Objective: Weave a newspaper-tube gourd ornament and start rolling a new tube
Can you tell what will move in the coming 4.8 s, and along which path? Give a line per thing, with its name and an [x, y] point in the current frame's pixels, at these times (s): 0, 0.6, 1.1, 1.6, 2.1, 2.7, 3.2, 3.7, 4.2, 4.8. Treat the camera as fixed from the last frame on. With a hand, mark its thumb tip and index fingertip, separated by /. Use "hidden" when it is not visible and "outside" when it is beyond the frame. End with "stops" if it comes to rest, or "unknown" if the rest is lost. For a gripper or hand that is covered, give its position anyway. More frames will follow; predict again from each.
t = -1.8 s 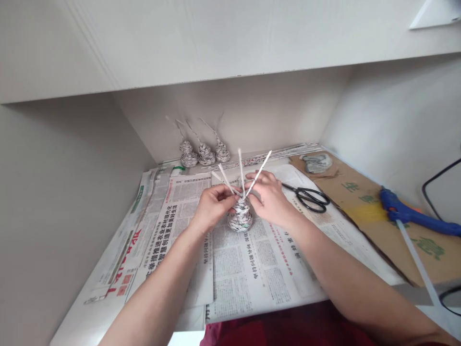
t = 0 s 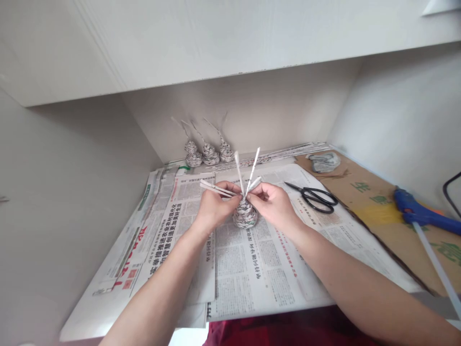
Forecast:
woven newspaper gourd with loose tube ends: [245, 214] [244, 215] [253, 212] [251, 213] [254, 214] [253, 217] [251, 214] [249, 213] [244, 204] [252, 213]
left hand: [243, 197]/[240, 193] [244, 198]/[244, 193] [248, 195]/[246, 194] [246, 196]/[244, 195] [245, 204]/[249, 200] [248, 200]/[247, 200] [243, 193]/[238, 187] [246, 191]/[243, 190] [241, 187]/[236, 190] [240, 192]/[236, 194]

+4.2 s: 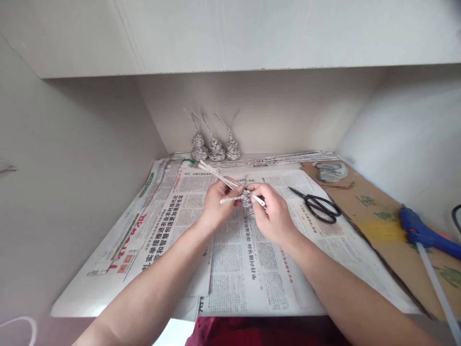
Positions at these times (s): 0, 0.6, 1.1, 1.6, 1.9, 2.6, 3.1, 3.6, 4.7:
woven newspaper gourd with loose tube ends: [249, 203] [255, 213] [247, 214] [249, 214] [250, 215] [251, 214] [249, 214] [249, 214] [255, 220]
left hand: [247, 186]/[241, 188] [245, 191]/[241, 193] [237, 195]/[242, 194] [252, 197]/[251, 195] [250, 194]/[248, 195] [254, 201]/[253, 196] [250, 196]/[248, 190] [250, 195]/[246, 189] [257, 202]/[250, 199]
right hand: [254, 199]/[251, 200] [255, 200]/[253, 199] [247, 201]/[246, 196] [252, 204]/[256, 200] [262, 201]/[258, 204] [267, 204]/[254, 200] [258, 200]/[253, 200] [255, 196]/[251, 196] [261, 195]/[255, 192]

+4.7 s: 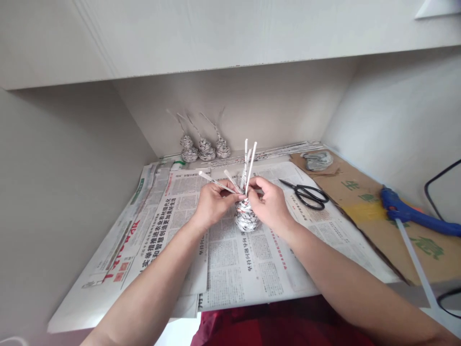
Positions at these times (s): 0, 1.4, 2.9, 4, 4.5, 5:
left hand: [246, 197]/[240, 195] [241, 192]/[237, 196] [248, 195]/[242, 195] [252, 198]/[252, 195] [252, 197]/[246, 195] [243, 192]/[240, 192]
right hand: [249, 189]/[244, 188] [249, 187]/[245, 186] [251, 185]/[245, 189] [248, 186]/[252, 186] [247, 189]/[246, 190] [246, 199]/[256, 199]

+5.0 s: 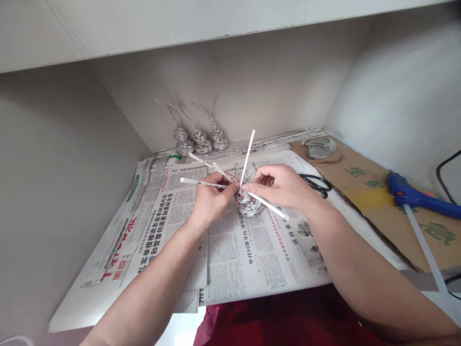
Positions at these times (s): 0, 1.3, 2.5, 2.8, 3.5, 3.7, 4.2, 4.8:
woven newspaper gourd with loose tube ends: [249, 201] [245, 203] [236, 204] [238, 204] stops
right hand: [244, 191]/[255, 190] [245, 178]/[250, 183] [238, 187]/[240, 184] [240, 185]/[242, 188] [240, 183]/[244, 184] stops

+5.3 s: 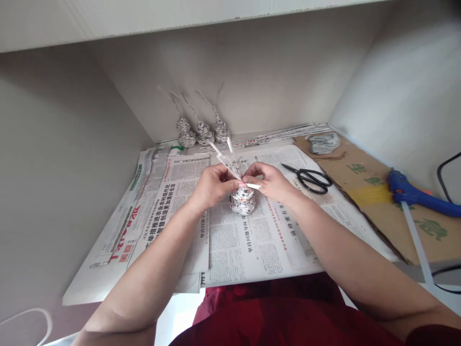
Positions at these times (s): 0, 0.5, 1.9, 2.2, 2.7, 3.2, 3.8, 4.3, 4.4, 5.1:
left hand: [248, 184]/[240, 181] [247, 183]/[241, 180] [250, 184]/[244, 175] [250, 185]/[243, 174] [249, 185]/[245, 170] [247, 184]/[249, 174] [249, 182]/[239, 169] [248, 180]/[244, 176] [247, 180]/[245, 175] [252, 183]/[245, 182]
right hand: [240, 179]/[247, 179] [241, 178]/[241, 186] [245, 172]/[256, 182] [247, 174]/[253, 183] [246, 173]/[251, 183] [247, 181]/[257, 186] [245, 176]/[247, 175] [247, 174]/[255, 174] [247, 174]/[255, 175] [251, 181]/[254, 178]

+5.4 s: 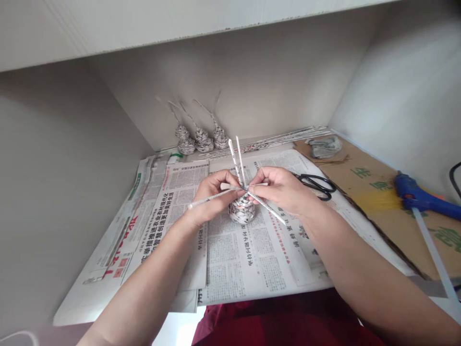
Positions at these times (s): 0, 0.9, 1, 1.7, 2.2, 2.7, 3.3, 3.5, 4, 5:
woven newspaper gourd with loose tube ends: [243, 208] [244, 206] [243, 206] [245, 206] [244, 206] [241, 207] [241, 208] [240, 212] [230, 204] [241, 204]
left hand: [247, 193]/[237, 191] [247, 198]/[245, 194] [245, 196]/[243, 196] [244, 201]/[243, 197] [249, 199]/[242, 183] [248, 194]/[247, 189] [244, 186]/[242, 185] [241, 183]/[239, 183] [228, 173]/[226, 172] [241, 184]/[239, 178]
right hand: [250, 190]/[253, 189] [255, 193]/[255, 189] [256, 192]/[256, 189] [257, 193]/[257, 190] [253, 194]/[254, 191] [252, 196]/[254, 196] [246, 190]/[249, 192] [245, 187]/[245, 192] [250, 179]/[251, 181] [239, 189]/[241, 186]

